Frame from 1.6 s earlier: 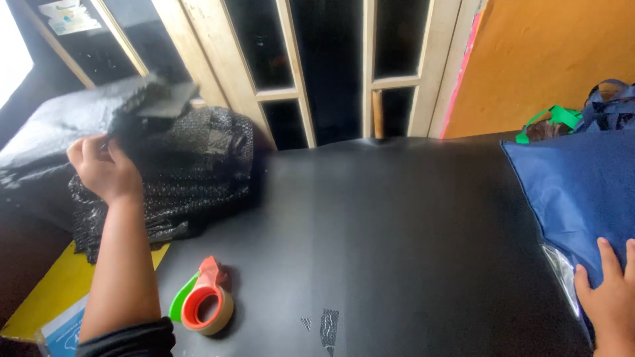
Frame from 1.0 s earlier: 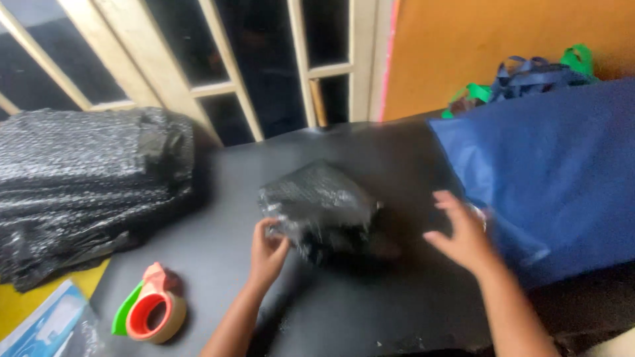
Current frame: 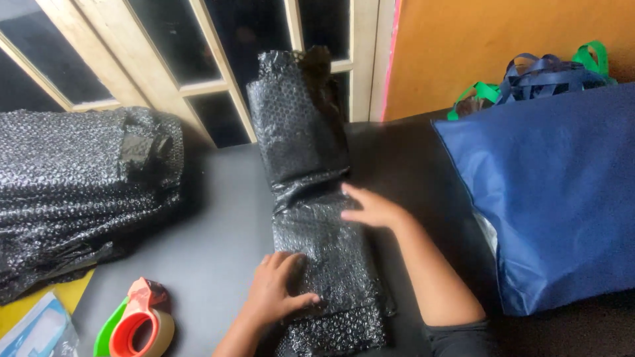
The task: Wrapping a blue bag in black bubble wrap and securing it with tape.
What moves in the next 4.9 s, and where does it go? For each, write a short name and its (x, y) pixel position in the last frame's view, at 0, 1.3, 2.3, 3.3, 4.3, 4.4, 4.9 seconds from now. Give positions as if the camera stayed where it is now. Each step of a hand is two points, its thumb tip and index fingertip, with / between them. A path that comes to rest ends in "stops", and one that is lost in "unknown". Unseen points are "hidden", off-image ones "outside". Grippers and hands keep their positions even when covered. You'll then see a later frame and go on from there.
black bubble wrap sheet: (316, 213) (320, 229) (324, 235) (244, 252) (271, 258) (275, 249) (272, 239)
left hand: (322, 302)/(305, 256) (208, 254)/(194, 230) (300, 277)/(284, 241) outside (216, 241)/(194, 243) (204, 218)/(178, 213) (159, 228)/(118, 217)
right hand: (347, 216)/(347, 184) (404, 198)/(388, 182) (339, 230)/(364, 190) (438, 194)/(441, 166) (397, 195)/(410, 174) (372, 189)/(375, 166) (430, 182)/(441, 170)

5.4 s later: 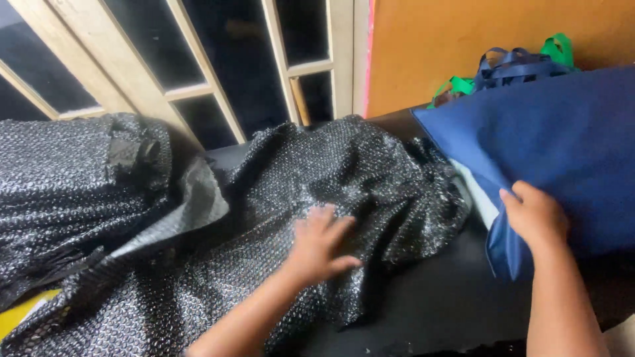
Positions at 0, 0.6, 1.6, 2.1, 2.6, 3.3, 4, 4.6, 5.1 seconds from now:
black bubble wrap sheet: (273, 248) (242, 279) (230, 247) (180, 236) (180, 236) (485, 228) (575, 216) (502, 181) (172, 285)
filled blue fabric bag: (546, 164) (506, 207) (423, 195) (397, 221) (407, 220) (314, 249) (334, 243) (356, 237) (375, 238)
left hand: (354, 262)/(347, 219) outside/(448, 302) (116, 185)/(112, 161) (253, 241)/(240, 219) (273, 256)/(257, 231) (182, 277)/(173, 259) unknown
right hand: (506, 194)/(518, 208) (380, 226)/(394, 231) (343, 212)/(356, 221) (421, 208)/(414, 195) (543, 246)/(538, 248) (517, 251)/(535, 247) (613, 234)/outside (476, 215)/(475, 210) (519, 214)/(518, 213)

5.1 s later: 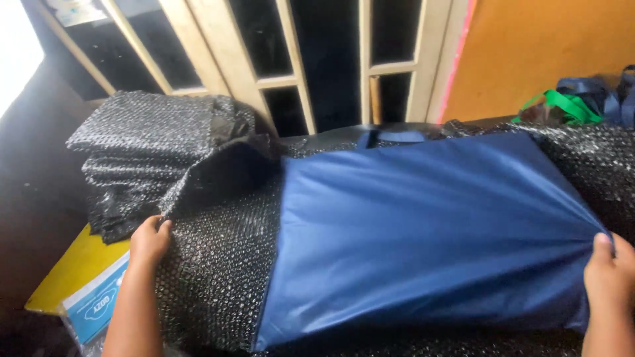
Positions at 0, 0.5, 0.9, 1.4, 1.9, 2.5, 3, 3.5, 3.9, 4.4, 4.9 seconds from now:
black bubble wrap sheet: (228, 248) (222, 253) (227, 230) (333, 209) (337, 236) (345, 251) (342, 244) (336, 240) (319, 232) (611, 221) outside
filled blue fabric bag: (427, 238) (426, 239) (426, 239) (426, 239) (426, 239) (472, 222) (467, 218) (466, 215) (464, 208) (381, 118) (381, 118)
left hand: (168, 225)/(160, 219) (151, 234)/(150, 233) (194, 198)/(197, 182) (390, 235)/(380, 229) (298, 274)/(285, 236) (312, 318)/(289, 273) (314, 323)/(287, 273) (316, 320)/(285, 261) (294, 301)/(271, 248) (344, 287)/(336, 219) (354, 303)/(345, 228)
right hand: (606, 240)/(604, 239) (533, 245)/(557, 220) (380, 299)/(381, 258) (415, 256)/(416, 223) (388, 289)/(405, 267) (449, 286)/(416, 261) (518, 266)/(519, 223) (587, 242)/(587, 236) (582, 232)/(590, 224) outside outside

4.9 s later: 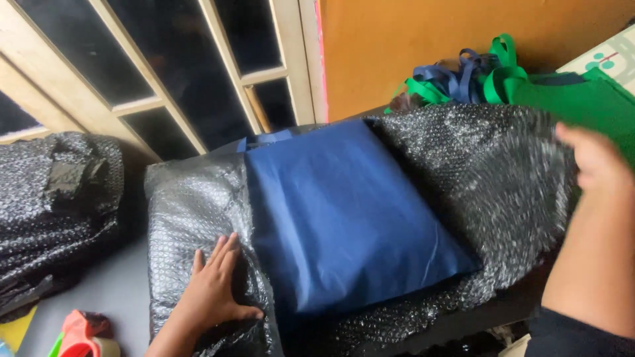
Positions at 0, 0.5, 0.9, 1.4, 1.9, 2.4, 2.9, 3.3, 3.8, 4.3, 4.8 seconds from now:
black bubble wrap sheet: (466, 203) (312, 225) (312, 224) (307, 229) (288, 215) (276, 214) (284, 225) (291, 236) (307, 237) (314, 228) (311, 221)
left hand: (260, 322)/(239, 247) (240, 259)/(242, 231) (259, 242)/(250, 228) (245, 252)/(243, 230) (245, 270)/(250, 246) (234, 269)/(245, 236) (235, 259)/(239, 236) (252, 243)/(246, 227) (251, 240)/(241, 234) (249, 239)/(229, 211) (236, 171)/(233, 162)
right hand: (554, 139)/(554, 141) (297, 311)/(270, 299) (359, 298)/(354, 274) (400, 182)/(404, 158) (376, 93)/(372, 90) (327, 103)/(330, 96) (276, 208)/(265, 179) (263, 188)/(256, 182) (250, 210)/(251, 193) (251, 216)/(249, 191) (250, 216)/(247, 191)

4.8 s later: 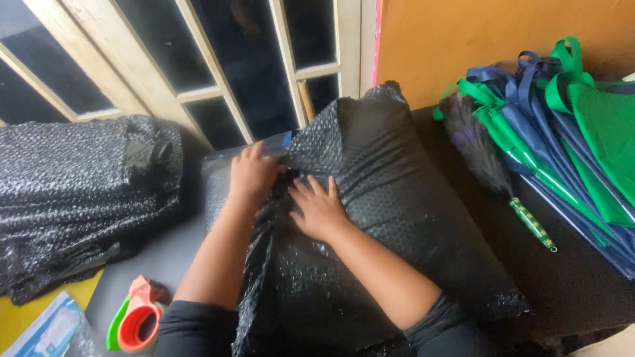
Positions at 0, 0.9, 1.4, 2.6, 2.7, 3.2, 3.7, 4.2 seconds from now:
black bubble wrap sheet: (352, 223) (347, 226) (347, 225) (341, 228) (337, 228) (343, 228) (335, 210) (339, 215)
left hand: (280, 169)/(278, 161) (281, 214)/(267, 189) (282, 219)/(271, 194) (276, 223)/(265, 194) (275, 225)/(261, 204) (281, 313)/(254, 275) (271, 273)/(245, 241) (156, 331)/(94, 318)
right hand: (293, 214)/(291, 190) (293, 213)/(291, 190) (290, 216)/(292, 190) (424, 224)/(442, 197) (425, 224)/(441, 197) (369, 309)/(385, 255) (335, 271)/(366, 232) (386, 326)/(377, 297)

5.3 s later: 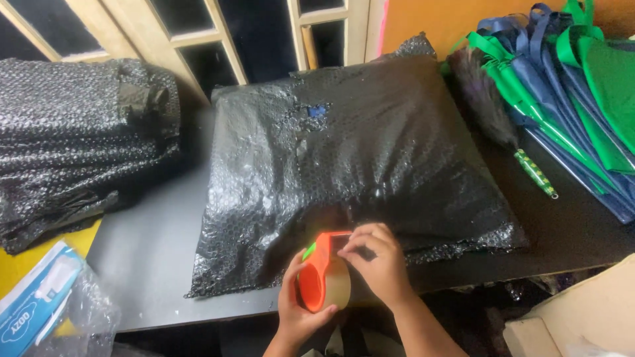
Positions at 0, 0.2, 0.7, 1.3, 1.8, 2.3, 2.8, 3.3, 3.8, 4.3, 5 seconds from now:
orange and green tape dispenser: (321, 276) (324, 272) (318, 263) (330, 271) (334, 279) (333, 283) (325, 279) (201, 281) (160, 267) (158, 280) (158, 280)
strip of clear tape: hidden hidden hidden hidden (361, 228) (355, 259) (364, 249) (372, 295) (351, 294) (328, 293) (347, 223)
left hand: (339, 306)/(310, 263) (337, 302)/(317, 281) (324, 296)/(324, 279) (346, 314)/(338, 288) (340, 320)/(334, 302) (329, 317)/(326, 308) (325, 313)/(327, 298) (218, 317)/(206, 273) (210, 287)/(182, 255) (320, 299)/(319, 295) (317, 228)/(316, 229)
right hand: (340, 255)/(347, 252) (342, 253)/(345, 250) (332, 272)/(332, 263) (363, 270)/(369, 268) (367, 211)/(374, 208) (356, 249)/(364, 248) (371, 245)/(376, 248) (375, 317)/(381, 315) outside (353, 299)/(360, 287) (368, 223)/(395, 187)

